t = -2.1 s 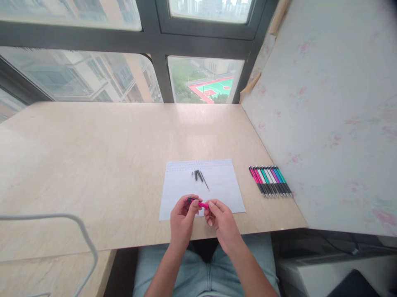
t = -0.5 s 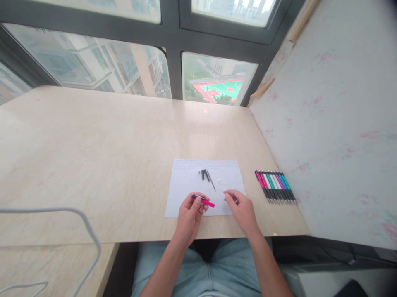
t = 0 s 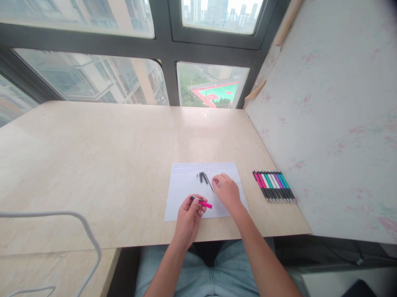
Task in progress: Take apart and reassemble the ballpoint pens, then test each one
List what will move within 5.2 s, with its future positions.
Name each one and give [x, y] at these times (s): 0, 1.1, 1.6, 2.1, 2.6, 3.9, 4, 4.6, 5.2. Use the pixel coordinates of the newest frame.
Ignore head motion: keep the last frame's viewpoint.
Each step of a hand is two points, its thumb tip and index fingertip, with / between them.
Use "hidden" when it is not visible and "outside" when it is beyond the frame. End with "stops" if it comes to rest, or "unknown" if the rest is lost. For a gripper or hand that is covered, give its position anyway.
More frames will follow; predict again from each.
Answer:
pink pen barrel with black clicker: [202, 203] [205, 205] [202, 205] [215, 197] [218, 178] stops
left hand: [199, 199]/[201, 199] [206, 201]/[204, 198] [203, 202]/[197, 196] [203, 204]/[203, 198] [203, 206]/[206, 204] [200, 207]/[202, 206] stops
right hand: [215, 182]/[212, 183] [215, 205]/[211, 213] [208, 212]/[206, 215] [218, 206]/[215, 205] [220, 185]/[219, 185] [240, 198]/[237, 199] [240, 199]/[237, 200] [240, 200]/[236, 201] [228, 191]/[227, 190]

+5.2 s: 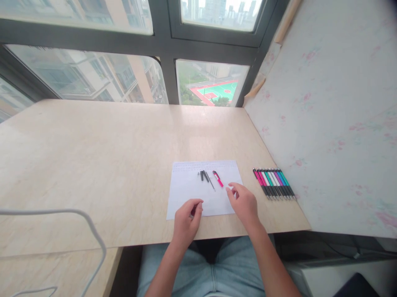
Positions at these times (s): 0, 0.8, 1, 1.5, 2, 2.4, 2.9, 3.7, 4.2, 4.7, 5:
pink pen barrel with black clicker: [218, 179] [203, 199] [203, 201] [196, 199] stops
left hand: [200, 206]/[203, 205] [204, 202]/[206, 207] [204, 202]/[206, 205] [196, 199]/[198, 197] [195, 199]/[198, 197] [197, 198]/[198, 195] [199, 198]/[198, 195] [196, 199]/[197, 197] stops
right hand: [229, 189]/[228, 188] [213, 205]/[209, 204] [212, 205]/[209, 206] [215, 180]/[211, 176] [215, 179]/[214, 180] [213, 199]/[214, 200] [212, 201]/[212, 200] [208, 204]/[207, 203] stops

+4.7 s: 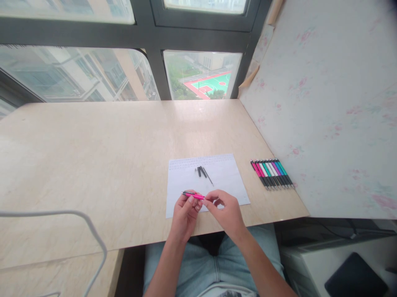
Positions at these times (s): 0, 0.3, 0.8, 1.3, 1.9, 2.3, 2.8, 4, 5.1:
thin ink refill: [208, 177] [208, 177] [208, 177] [208, 177] [208, 177] [208, 177] [216, 172] [212, 198] [209, 198]
right hand: [205, 201]/[205, 201] [208, 200]/[205, 201] [207, 199]/[203, 201] [207, 201]/[204, 202] [207, 201]/[203, 203] [213, 186]/[212, 184] [222, 177]/[220, 180] [223, 201]/[222, 204] [217, 198]/[216, 204]

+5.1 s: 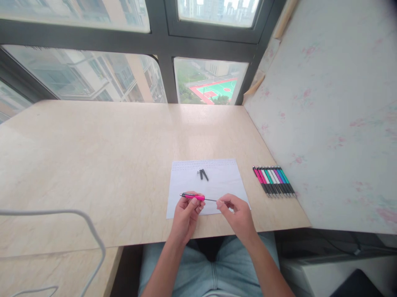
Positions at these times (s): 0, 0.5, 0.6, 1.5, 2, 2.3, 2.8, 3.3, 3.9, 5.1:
right hand: [218, 201]/[218, 207] [217, 201]/[216, 211] [216, 202]/[215, 210] [216, 195]/[212, 193] [210, 180]/[206, 176] [209, 182]/[207, 179] [217, 183]/[212, 180] [227, 194]/[226, 194] [225, 203]/[225, 203] [218, 204]/[219, 203]

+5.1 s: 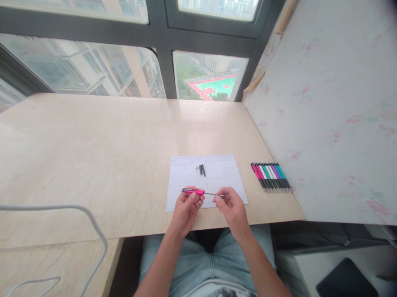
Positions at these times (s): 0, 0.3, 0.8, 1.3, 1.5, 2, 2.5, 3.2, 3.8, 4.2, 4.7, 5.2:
slim black pen tube: [203, 170] [203, 170] [206, 170] [234, 190] [235, 194] [222, 195] [215, 195] stops
left hand: [196, 193]/[196, 190] [194, 192]/[193, 188] [194, 192]/[193, 188] [197, 192]/[195, 189] [197, 192]/[196, 189] [200, 193]/[199, 190] [201, 194]/[200, 191] stops
right hand: [216, 197]/[217, 196] [215, 190]/[212, 187] [211, 175]/[210, 175] [240, 193]/[238, 191] [242, 196]/[239, 195] [230, 198]/[226, 196] [221, 197]/[219, 195] [220, 196]/[217, 194] [224, 190]/[221, 204] [222, 194]/[220, 201] [222, 194]/[220, 201] [222, 194]/[221, 206]

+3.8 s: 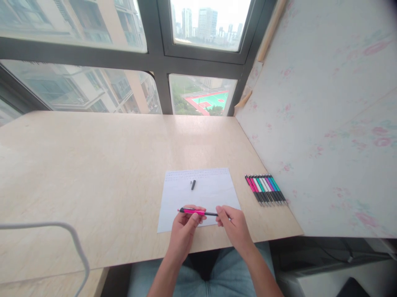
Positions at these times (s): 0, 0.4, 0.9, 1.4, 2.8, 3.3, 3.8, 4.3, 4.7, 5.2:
pink pen barrel with black clicker: [192, 211] [191, 210] [193, 211] [193, 211] [193, 210] [190, 212] [188, 208] stops
slim black pen tube: [212, 214] [210, 212] [211, 213] [210, 213] [210, 212] [207, 213] [204, 211] [201, 211] [199, 210] [202, 208]
black rubber grip sleeve: [194, 185] [194, 185] [194, 185] [194, 185] [194, 185] [194, 185] [194, 185] [194, 185] [194, 185] [222, 207]
left hand: [197, 213]/[197, 209] [197, 212]/[197, 208] [198, 213]/[199, 209] [198, 212]/[198, 209] [197, 213]/[198, 210] [194, 213]/[195, 209] [192, 210]/[194, 207] stops
right hand: [219, 207]/[217, 223] [217, 211]/[216, 219] [217, 211]/[215, 219] [217, 211]/[216, 224] [215, 211]/[215, 221] [212, 207]/[216, 223] [209, 206]/[213, 222] [212, 191]/[210, 197] [193, 189]/[196, 183] [226, 210]/[225, 207]

